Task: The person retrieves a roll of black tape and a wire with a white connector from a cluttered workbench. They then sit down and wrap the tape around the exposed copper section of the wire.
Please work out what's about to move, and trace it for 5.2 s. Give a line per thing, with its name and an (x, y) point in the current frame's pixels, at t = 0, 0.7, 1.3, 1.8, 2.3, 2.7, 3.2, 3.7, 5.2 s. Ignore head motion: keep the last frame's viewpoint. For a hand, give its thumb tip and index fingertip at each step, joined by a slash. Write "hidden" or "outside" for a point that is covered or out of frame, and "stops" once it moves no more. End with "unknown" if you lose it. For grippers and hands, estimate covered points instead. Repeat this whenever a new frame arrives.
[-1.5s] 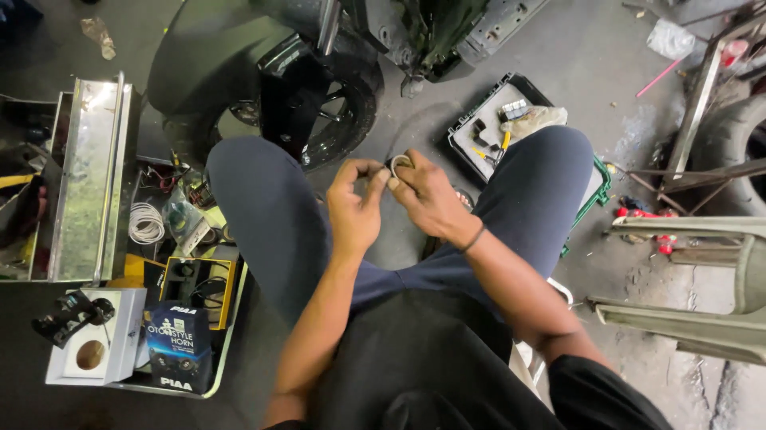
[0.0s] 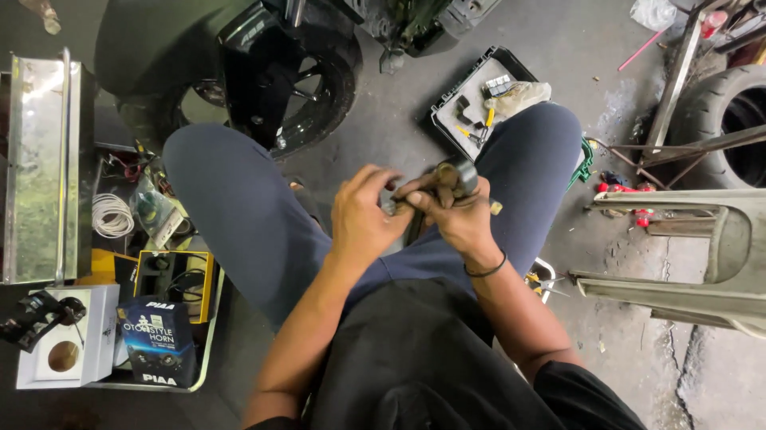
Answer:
roll of black tape: (455, 179) (470, 166) (460, 145) (455, 159) (460, 169) (424, 205) (475, 166) (428, 195) (420, 191)
black wire with white connector: (396, 198) (417, 179) (419, 190) (418, 169) (416, 175) (382, 199) (418, 194) (376, 226) (367, 212)
left hand: (401, 204)/(403, 178) (408, 190)/(409, 195) (414, 203)/(421, 209) (407, 200)/(410, 193) (414, 212)/(407, 208) (376, 181)/(376, 176) (398, 254)/(396, 228) (380, 244)/(375, 239) (347, 233)/(366, 222)
right hand: (398, 191)/(437, 207) (409, 175)/(447, 194) (408, 181)/(451, 184) (401, 178)/(440, 189) (407, 179)/(443, 198) (394, 211)/(405, 208) (418, 181)/(457, 199) (403, 233)/(429, 217) (375, 235)/(408, 227)

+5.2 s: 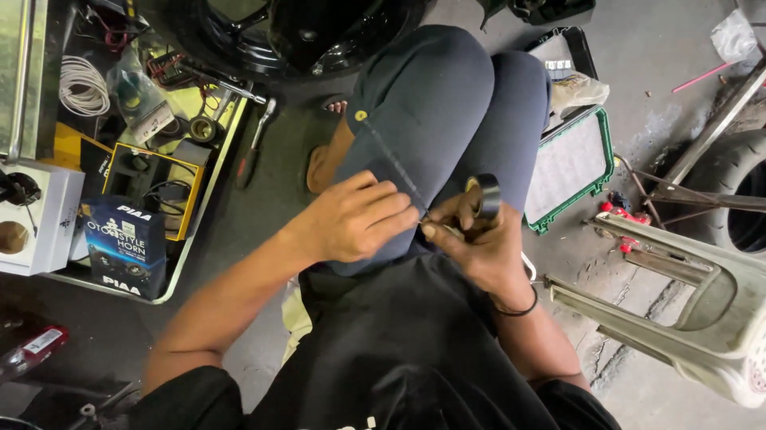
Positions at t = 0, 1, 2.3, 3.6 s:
roll of black tape: (483, 198) (473, 191) (446, 204) (499, 253)
black wire with white connector: (419, 204) (410, 200) (389, 201) (456, 236)
left hand: (399, 229)/(414, 215) (405, 227)/(402, 201) (378, 223)/(374, 224) (107, 112)/(115, 106)
right hand: (416, 229)/(457, 232) (415, 218)/(453, 226) (399, 222)/(434, 229) (458, 270)/(479, 260)

